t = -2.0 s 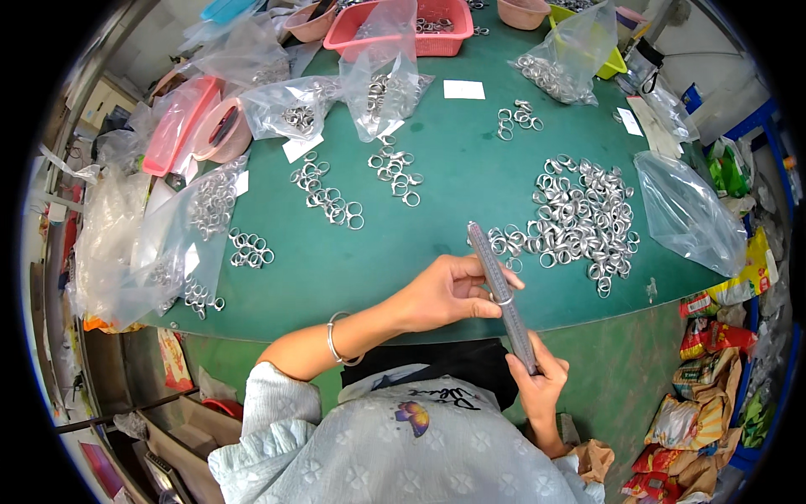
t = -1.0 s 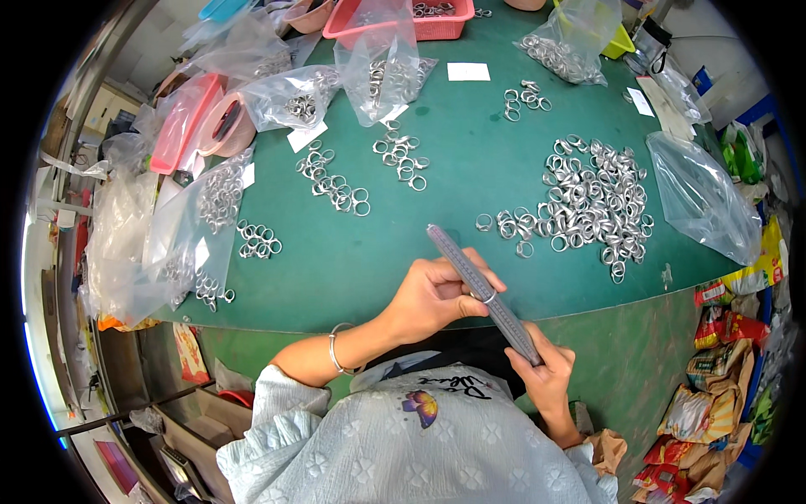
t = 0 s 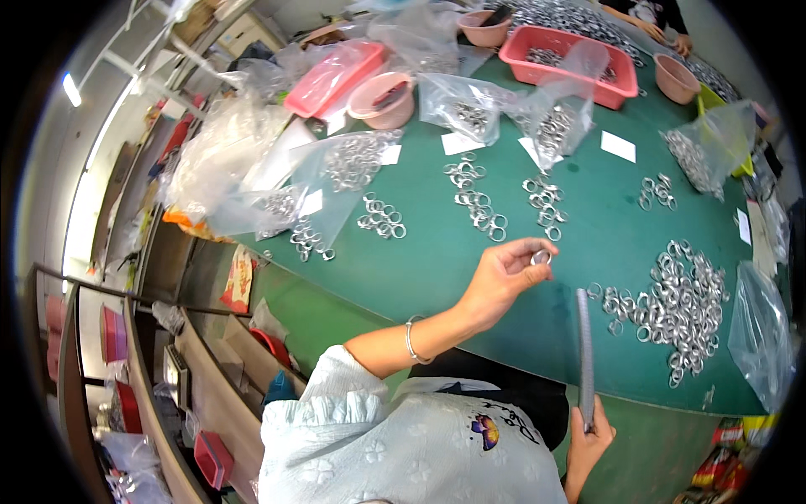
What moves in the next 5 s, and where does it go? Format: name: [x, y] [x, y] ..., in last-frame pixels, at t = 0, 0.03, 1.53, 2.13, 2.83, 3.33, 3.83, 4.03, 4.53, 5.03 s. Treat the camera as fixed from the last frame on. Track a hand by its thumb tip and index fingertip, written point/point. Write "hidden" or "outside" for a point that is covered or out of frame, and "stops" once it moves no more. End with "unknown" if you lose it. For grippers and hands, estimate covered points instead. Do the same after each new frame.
tapered metal ring sizing stick: [587, 358] [591, 358] [586, 354] [576, 360] [571, 362] [589, 366] [624, 364] [613, 364] [591, 373] [580, 371]
silver ring: [542, 258] [532, 261] [578, 279] [589, 367] [587, 370] [565, 218] stops
silver ring: [594, 291] [594, 291] [594, 291] [594, 291] [594, 291] [594, 291] [594, 291] [593, 285] [598, 316] [601, 391]
left hand: [546, 271]/[551, 254] [535, 273]/[539, 256] [573, 279]/[585, 269] [582, 377]/[594, 360] [578, 384]/[593, 362] [554, 226]/[557, 212] [588, 295]/[591, 274] [589, 296]/[591, 281] [587, 330]/[603, 311] [586, 406]/[602, 388]
right hand: [573, 412]/[590, 397] [575, 410]/[592, 395] [577, 409]/[594, 391] [573, 421]/[595, 400] [569, 419]/[591, 397] [579, 416]/[594, 403] [601, 412]/[615, 401] [592, 415]/[607, 402] [580, 425]/[597, 409] [576, 428]/[595, 408]

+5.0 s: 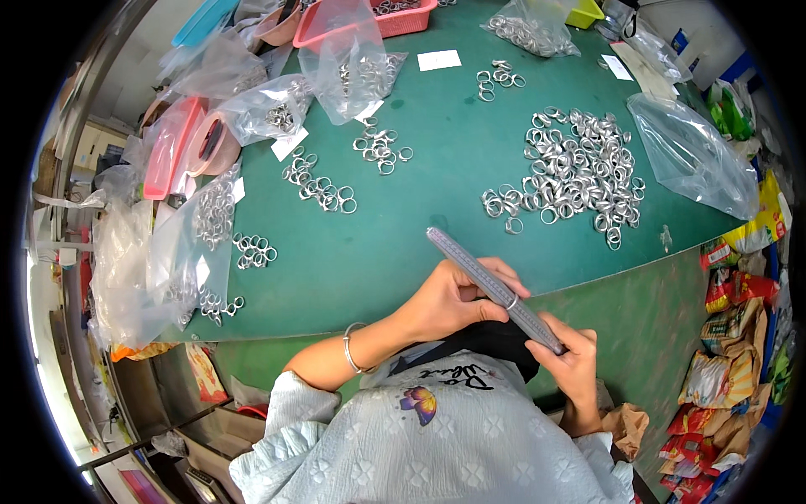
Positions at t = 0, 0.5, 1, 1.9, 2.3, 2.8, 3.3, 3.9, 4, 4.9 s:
tapered metal ring sizing stick: [497, 289] [491, 289] [488, 285] [452, 286] [465, 262] [551, 227] [564, 237] [523, 256] [510, 267] [491, 284]
silver ring: [513, 302] [511, 300] [501, 288] [301, 230] [271, 252] stops
silver ring: hidden hidden hidden hidden hidden [487, 197] [491, 202] [456, 209] [451, 211] [501, 299]
left hand: [511, 323]/[521, 296] [511, 322]/[520, 293] [492, 302]/[507, 285] [305, 227]/[323, 213] [286, 251]/[274, 243] [412, 234]/[411, 206] [491, 219]/[499, 196] [451, 204]/[454, 192] [445, 210]/[447, 198] [501, 309]/[508, 287]
right hand: [529, 344]/[536, 316] [524, 343]/[533, 312] [525, 350]/[532, 314] [495, 331]/[495, 301] [500, 314]/[500, 288] [554, 296]/[559, 273] [566, 302]/[569, 280] [541, 317]/[545, 293] [533, 323]/[537, 298] [525, 345]/[531, 312]

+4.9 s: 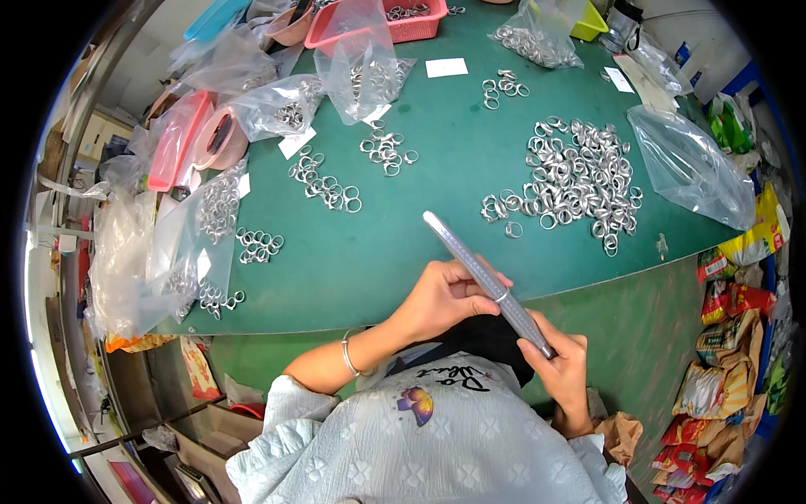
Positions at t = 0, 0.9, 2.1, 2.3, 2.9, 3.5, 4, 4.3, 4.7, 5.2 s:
tapered metal ring sizing stick: [491, 285] [483, 289] [505, 273] [505, 274] [526, 263] [582, 242] [571, 245] [548, 248] [497, 275] [499, 281]
silver ring: [501, 297] [501, 304] [483, 252] [436, 222] [370, 207] hidden hidden hidden hidden hidden
silver ring: hidden hidden hidden hidden hidden hidden [510, 226] [503, 234] [434, 242] [417, 239]
left hand: [500, 308]/[507, 288] [498, 322]/[510, 295] [480, 260]/[487, 240] [449, 235]/[449, 215] [380, 215]/[372, 193] [433, 221]/[437, 191] [504, 228]/[504, 218] [489, 233]/[498, 229] [431, 247]/[443, 218] [425, 243]/[413, 201]
right hand: [522, 345]/[529, 313] [518, 348]/[526, 313] [530, 331]/[535, 301] [533, 330]/[535, 303] [542, 323]/[546, 301] [578, 308]/[582, 288] [570, 309]/[574, 289] [554, 314]/[558, 290] [524, 329]/[526, 305] [526, 334]/[528, 309]

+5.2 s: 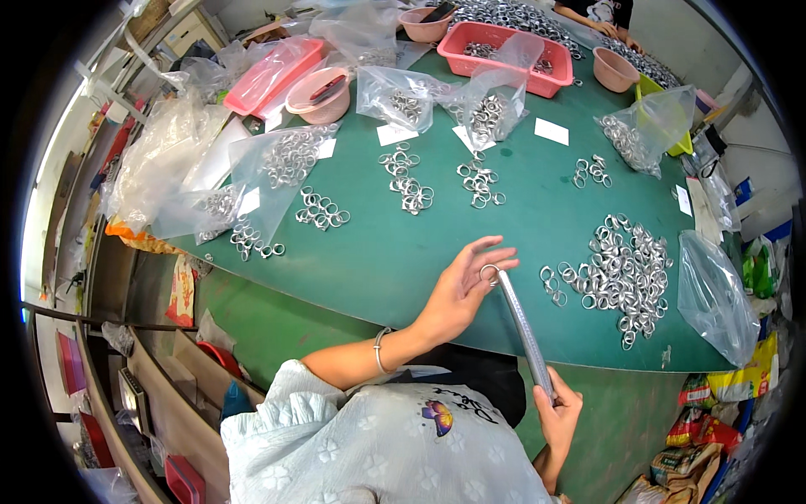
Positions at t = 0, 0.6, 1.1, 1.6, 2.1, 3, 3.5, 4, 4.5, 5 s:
tapered metal ring sizing stick: [529, 336] [516, 342] [505, 337] [501, 338] [508, 334] [531, 328] [592, 338] [606, 337] [609, 339] [616, 340]
silver ring: [490, 273] [520, 335] [532, 360] [526, 363] [534, 356] [517, 251] [589, 183] [599, 192] stops
left hand: [497, 280]/[500, 240] [512, 346]/[527, 329] [523, 372]/[537, 351] [517, 379]/[530, 362] [526, 371]/[540, 354] [516, 261]/[522, 248] [590, 193]/[592, 178] [580, 225]/[588, 201] [538, 293]/[555, 278] [575, 249]/[587, 228]
right hand: [535, 390]/[544, 369] [530, 396]/[540, 373] [521, 399]/[537, 369] [518, 401]/[532, 370] [521, 395]/[537, 364] [538, 387]/[553, 365] [574, 388]/[584, 373] [583, 385]/[593, 371] [586, 385]/[594, 370] [590, 384]/[596, 372]

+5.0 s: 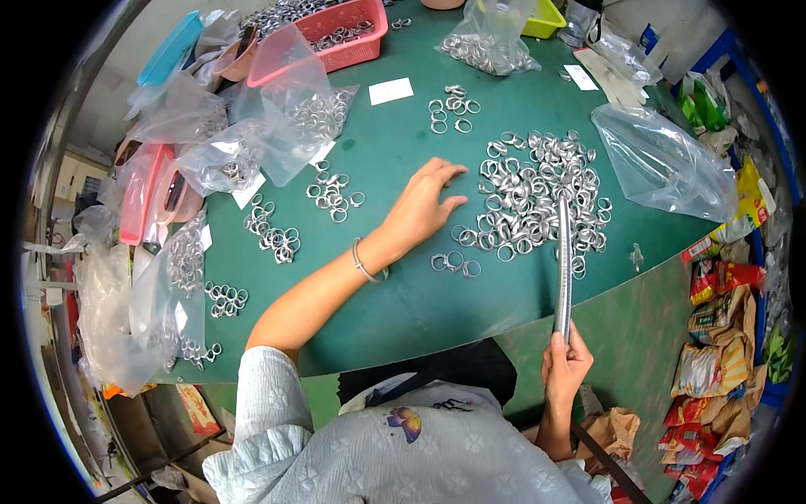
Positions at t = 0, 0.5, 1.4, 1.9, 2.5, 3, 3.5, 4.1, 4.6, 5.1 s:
tapered metal ring sizing stick: [565, 270] [602, 271] [603, 278] [531, 289] [468, 316] [464, 320] [464, 309] [522, 282] [549, 272] [525, 287]
silver ring: hidden hidden [541, 192] [475, 222] [488, 347] [484, 350] [486, 341] [445, 135] stops
left hand: [464, 203]/[466, 173] [472, 292]/[489, 270] [538, 200]/[542, 187] [469, 225]/[471, 208] [482, 359]/[496, 331] [479, 359]/[493, 334] [485, 345]/[492, 317] [453, 149]/[445, 126] [460, 249]/[460, 221] [450, 271]/[451, 263]
right hand: [556, 332]/[561, 312] [582, 326]/[585, 308] [581, 332]/[585, 316] [538, 349]/[544, 324] [500, 374]/[506, 343] [496, 378]/[505, 345] [494, 368]/[504, 336] [527, 348]/[529, 325] [546, 335]/[549, 312] unknown

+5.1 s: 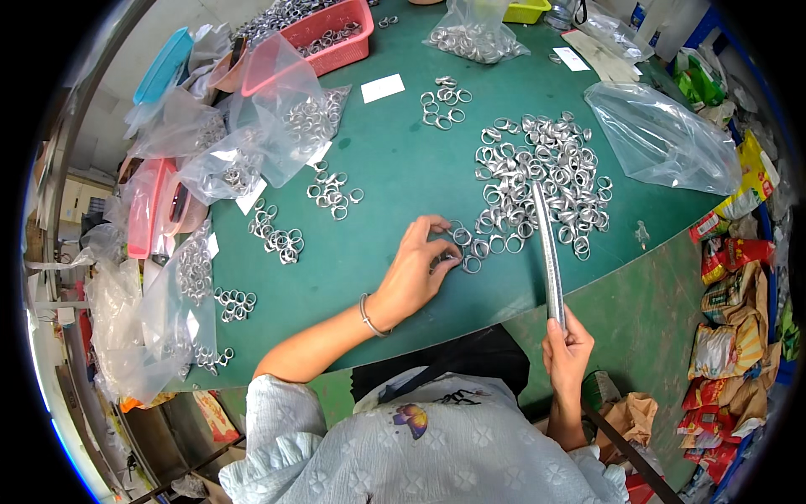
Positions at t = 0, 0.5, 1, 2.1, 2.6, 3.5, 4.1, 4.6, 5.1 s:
tapered metal ring sizing stick: [529, 271] [504, 288] [491, 301] [453, 315] [460, 302] [545, 266] [548, 257] [496, 290] [491, 303]
silver ring: [447, 257] [437, 246] [426, 264] [477, 344] [480, 329] [435, 105] [427, 120] stops
silver ring: hidden hidden [454, 228] [454, 228] [454, 228] [454, 228] [455, 229] [421, 226] [435, 263]
left hand: [452, 261]/[452, 252] [436, 257]/[433, 232] [435, 271]/[426, 230] [475, 359]/[485, 326] [479, 342]/[488, 316] [448, 116]/[445, 99] [453, 252]/[458, 218] [415, 235]/[421, 214] [430, 262]/[432, 231]

